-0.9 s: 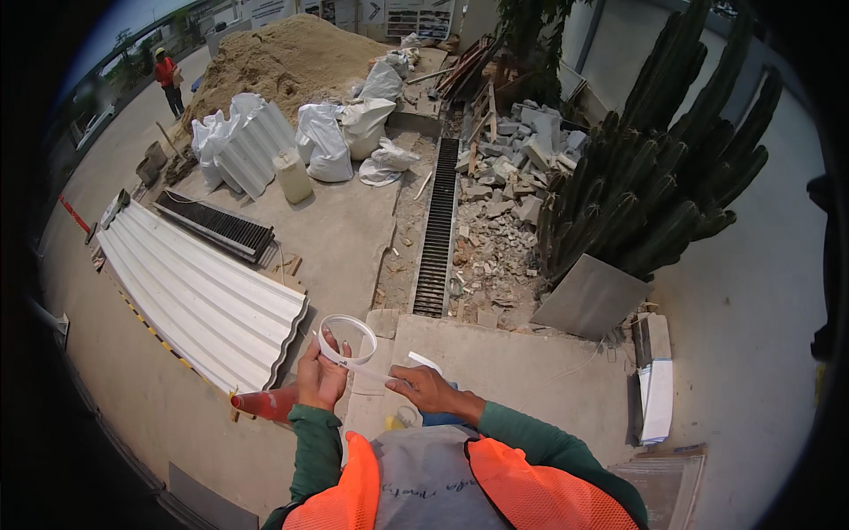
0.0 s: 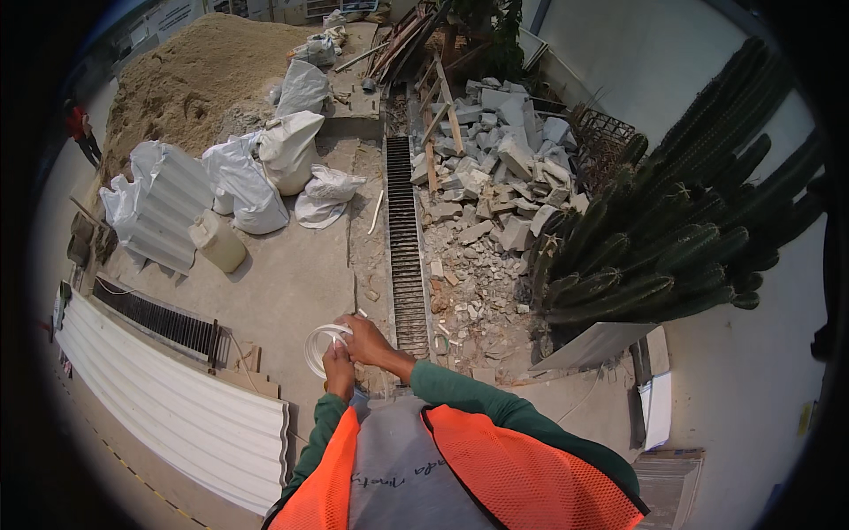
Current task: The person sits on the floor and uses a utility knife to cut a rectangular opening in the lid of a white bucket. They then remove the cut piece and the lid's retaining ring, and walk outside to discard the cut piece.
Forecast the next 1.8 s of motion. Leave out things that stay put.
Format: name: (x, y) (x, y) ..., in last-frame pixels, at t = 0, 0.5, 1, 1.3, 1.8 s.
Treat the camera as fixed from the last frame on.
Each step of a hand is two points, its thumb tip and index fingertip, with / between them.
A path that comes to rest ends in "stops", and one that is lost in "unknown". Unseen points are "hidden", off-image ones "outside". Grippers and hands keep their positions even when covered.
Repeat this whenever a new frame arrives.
coiled white plastic strip: (328, 348) (266, 215) (250, 154) (260, 144) (284, 142)
left hand: (335, 339)/(345, 336) (251, 213)/(260, 208) (234, 162)/(241, 161) (245, 147)/(254, 145) (228, 163)/(224, 151)
right hand: (342, 337)/(341, 325) (272, 223)/(274, 215) (262, 159)/(264, 158) (267, 148)/(273, 143) (285, 139)/(292, 138)

